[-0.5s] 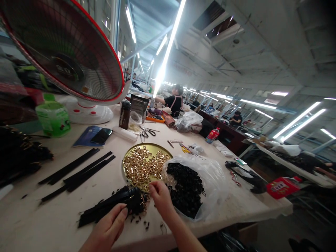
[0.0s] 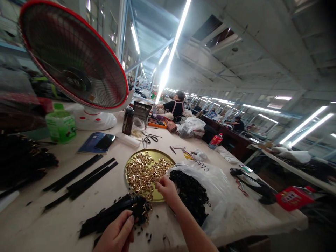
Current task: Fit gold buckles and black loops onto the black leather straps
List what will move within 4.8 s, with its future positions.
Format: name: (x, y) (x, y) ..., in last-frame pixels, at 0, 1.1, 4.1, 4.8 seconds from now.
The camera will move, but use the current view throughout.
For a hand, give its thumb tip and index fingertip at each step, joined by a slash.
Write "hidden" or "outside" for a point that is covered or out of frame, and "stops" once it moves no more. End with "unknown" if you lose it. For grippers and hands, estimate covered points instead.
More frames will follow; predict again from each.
gold buckle: (156, 183) (146, 223) hidden hidden
right hand: (158, 184)/(157, 186) (150, 224)/(148, 216) unknown

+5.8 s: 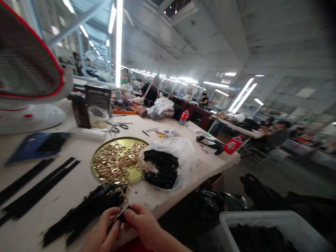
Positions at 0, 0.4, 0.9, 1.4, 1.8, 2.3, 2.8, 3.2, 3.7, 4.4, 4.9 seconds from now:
black leather strap: (118, 219) (111, 225) (108, 236) (108, 240) (109, 243) (115, 244) (115, 246) (114, 246) (115, 247) (75, 209) (76, 208)
black leather strap: (32, 196) (32, 196) (32, 196) (32, 196) (32, 196) (32, 196) (32, 196) (32, 196) (32, 196) (5, 211) (22, 199)
gold buckle: hidden (115, 221) (120, 221) (125, 220) hidden hidden hidden hidden hidden (100, 193) (107, 197)
left hand: (119, 222)/(120, 215) (111, 225)/(113, 237) (114, 228)/(116, 236) (112, 242)/(116, 236) (113, 247)/(119, 236) (115, 250)/(119, 244) (116, 248)/(116, 248) (114, 250)/(119, 245) (114, 251)/(119, 249) (52, 190)/(54, 192) (42, 191)/(36, 196)
right hand: (121, 216)/(119, 218) (119, 213)/(122, 218) (116, 227)/(113, 226) (120, 219)/(130, 219) (120, 231)/(124, 228) (123, 240)/(124, 239) (125, 240)/(123, 241) (122, 240)/(122, 239) (125, 245)/(118, 245) (102, 196)/(98, 195) (110, 202)/(103, 201)

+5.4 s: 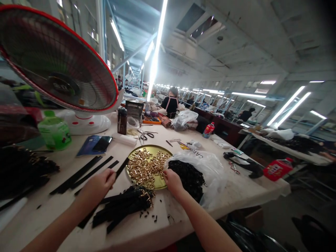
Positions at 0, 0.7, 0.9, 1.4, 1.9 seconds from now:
black leather strap: (106, 189) (149, 205) (145, 205) (151, 208) (171, 200)
small black loop: hidden hidden hidden (176, 182) (177, 191)
right hand: (167, 175)/(164, 174) (180, 186)/(179, 184) (181, 190)/(179, 188) (178, 184)/(176, 182) (178, 197)/(173, 196)

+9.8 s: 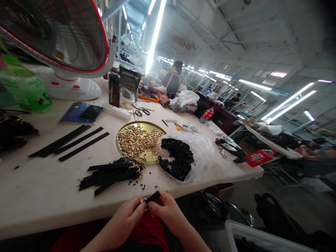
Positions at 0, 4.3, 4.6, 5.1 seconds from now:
black leather strap: (144, 202) hidden (146, 189) (141, 202)

